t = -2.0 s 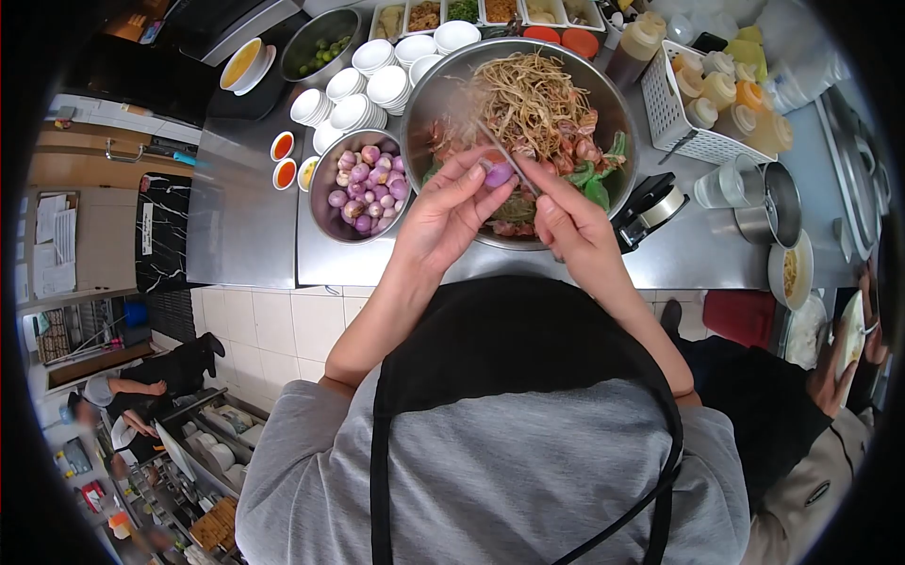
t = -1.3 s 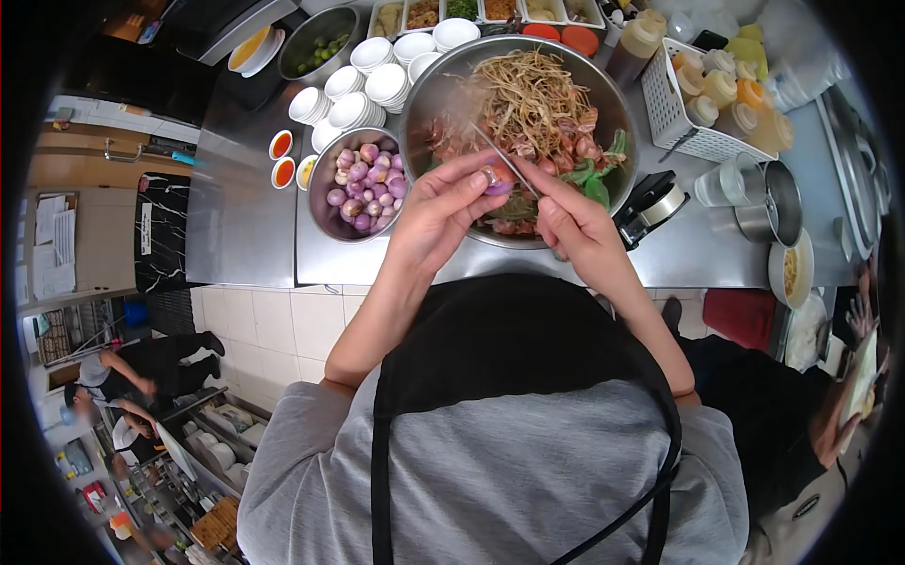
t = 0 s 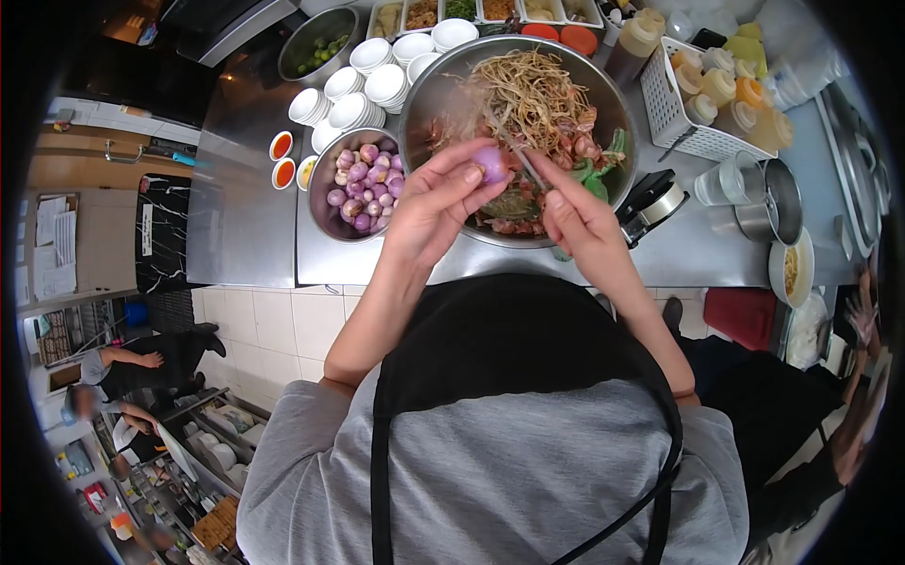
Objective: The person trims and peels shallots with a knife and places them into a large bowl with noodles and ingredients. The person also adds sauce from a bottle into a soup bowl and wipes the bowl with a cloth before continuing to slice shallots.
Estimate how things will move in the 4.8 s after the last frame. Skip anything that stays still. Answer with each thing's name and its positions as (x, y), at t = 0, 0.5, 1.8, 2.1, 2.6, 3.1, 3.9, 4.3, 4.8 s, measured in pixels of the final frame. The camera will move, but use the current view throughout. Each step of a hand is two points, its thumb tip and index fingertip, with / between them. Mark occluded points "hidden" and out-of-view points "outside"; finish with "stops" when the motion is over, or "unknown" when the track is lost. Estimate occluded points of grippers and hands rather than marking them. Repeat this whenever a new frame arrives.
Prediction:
small kitchen knife: (526, 164) (527, 159) (497, 163) (503, 158) (521, 153) (517, 152) (511, 159) (486, 165) (494, 135)
purple shallot: hidden hidden hidden hidden hidden (427, 140) (440, 139) (443, 141) (457, 145)
left hand: (475, 168)/(488, 143) (478, 174)/(494, 147) (459, 152)/(454, 130) (449, 146)/(435, 123) (477, 171)/(467, 157) (422, 137)/(424, 130) (450, 148)/(444, 126) (450, 145)/(442, 130) (465, 153)/(457, 129)
right hand: (550, 200)/(537, 159) (548, 197)/(530, 160) (517, 188)/(500, 162) (523, 181)/(508, 158) (541, 179)/(528, 153) (536, 182)/(522, 156) (530, 185)/(516, 159) (503, 181)/(487, 162) (500, 152)/(489, 134)

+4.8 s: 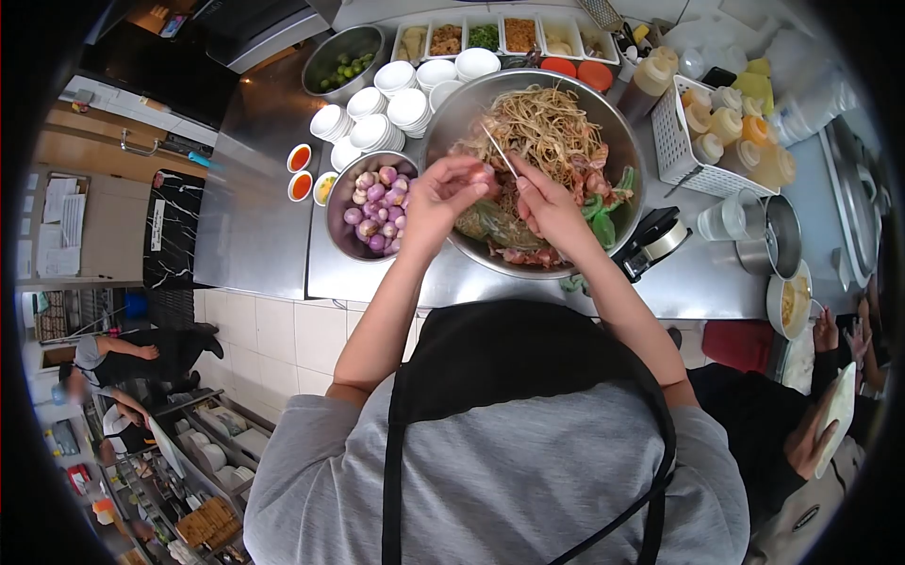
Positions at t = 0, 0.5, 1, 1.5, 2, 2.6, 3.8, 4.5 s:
small kitchen knife: (512, 169) (510, 182) (505, 190) (527, 174) (517, 183) (505, 199) (558, 179) (522, 202)
purple shallot: (478, 178) (479, 174) (478, 179) (472, 174) (485, 176) (488, 196) (498, 190) (505, 195)
left hand: (485, 186)/(478, 162) (472, 179)/(476, 157) (475, 191)/(473, 161) (470, 184)/(469, 160) (474, 181)/(478, 160) (482, 192)/(494, 175) (493, 194)/(501, 164) (497, 201)/(502, 178)
right hand: (517, 186)/(507, 168) (522, 196)/(505, 168) (521, 200)/(497, 176) (535, 186)/(522, 161) (534, 209)/(524, 165) (523, 229)/(514, 188) (575, 206)/(561, 187) (543, 239)/(527, 197)

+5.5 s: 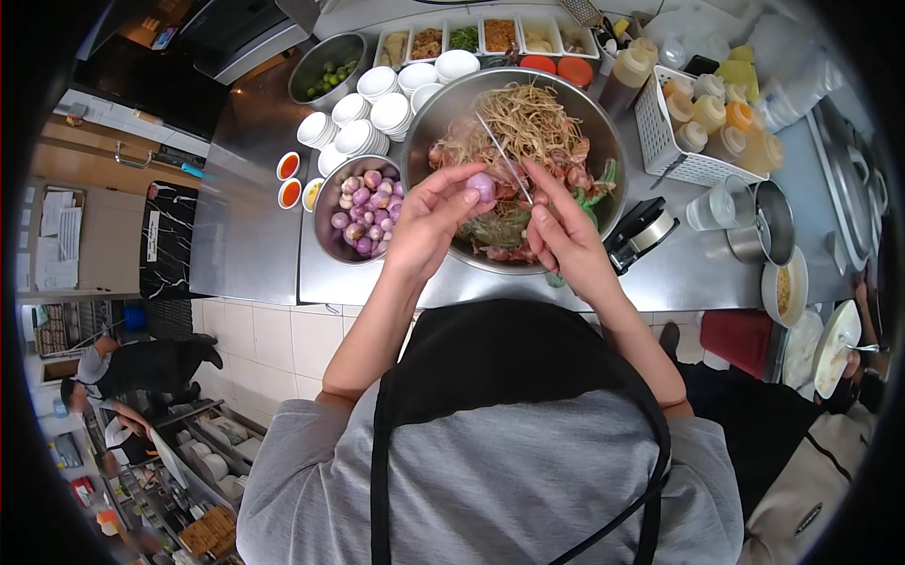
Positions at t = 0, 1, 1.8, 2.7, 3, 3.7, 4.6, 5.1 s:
small kitchen knife: (518, 179) (506, 190) (546, 182) (540, 203) (529, 179) (493, 180) (505, 177) (504, 174)
purple shallot: hidden hidden hidden hidden (452, 173) (481, 181) (495, 186) (495, 185)
left hand: (476, 193)/(484, 167) (480, 190)/(483, 163) (458, 184)/(469, 163) (501, 200)/(502, 184) (466, 177)/(467, 164) (470, 173)/(480, 168) (484, 183)/(493, 170) (485, 185)/(492, 171)
right hand: (539, 209)/(528, 170) (532, 221)/(527, 171) (563, 216)/(548, 187) (551, 252)/(560, 189) (551, 213)/(550, 169) (510, 202)/(499, 174) (516, 193)/(510, 181) (516, 190)/(510, 180)

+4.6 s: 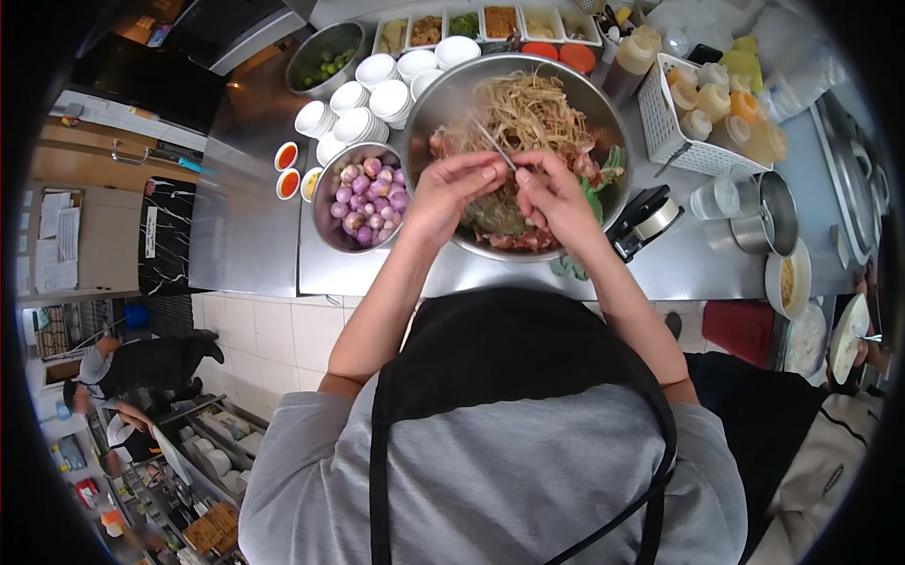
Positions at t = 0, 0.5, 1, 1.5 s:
small kitchen knife: (509, 162) (509, 159) (522, 144) (503, 171)
purple shallot: (499, 171) (499, 170) (484, 161) (486, 159)
right hand: (520, 178)/(514, 166) (521, 175)/(514, 165) (536, 165)/(529, 137) (520, 199)/(512, 156)

